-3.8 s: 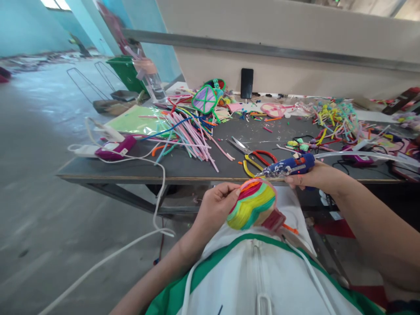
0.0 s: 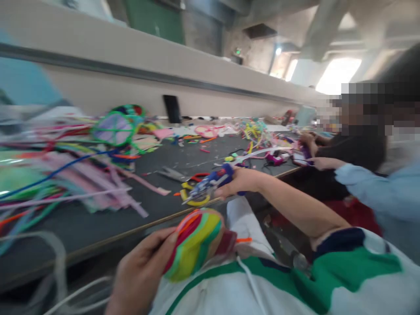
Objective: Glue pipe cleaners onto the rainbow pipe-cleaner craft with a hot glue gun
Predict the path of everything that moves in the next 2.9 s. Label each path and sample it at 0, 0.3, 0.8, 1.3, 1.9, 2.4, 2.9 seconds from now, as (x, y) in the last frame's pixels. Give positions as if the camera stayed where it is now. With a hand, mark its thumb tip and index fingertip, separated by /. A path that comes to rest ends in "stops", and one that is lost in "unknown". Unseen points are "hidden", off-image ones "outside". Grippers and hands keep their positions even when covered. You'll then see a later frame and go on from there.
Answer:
blue hot glue gun: (211, 183) (223, 187) (229, 192) (227, 192) (228, 191) (228, 192) (239, 192)
left hand: (177, 238)/(179, 232) (176, 237)/(182, 234) (177, 242)/(185, 239) (179, 241)/(186, 238) (180, 241)/(187, 238) (181, 240)/(188, 237) (178, 237)/(183, 235)
right hand: (214, 197)/(218, 196) (221, 201)/(227, 202) (227, 210)/(224, 205) (226, 210)/(220, 203) (227, 208)/(225, 202) (227, 209)/(223, 203) (235, 208)/(238, 204)

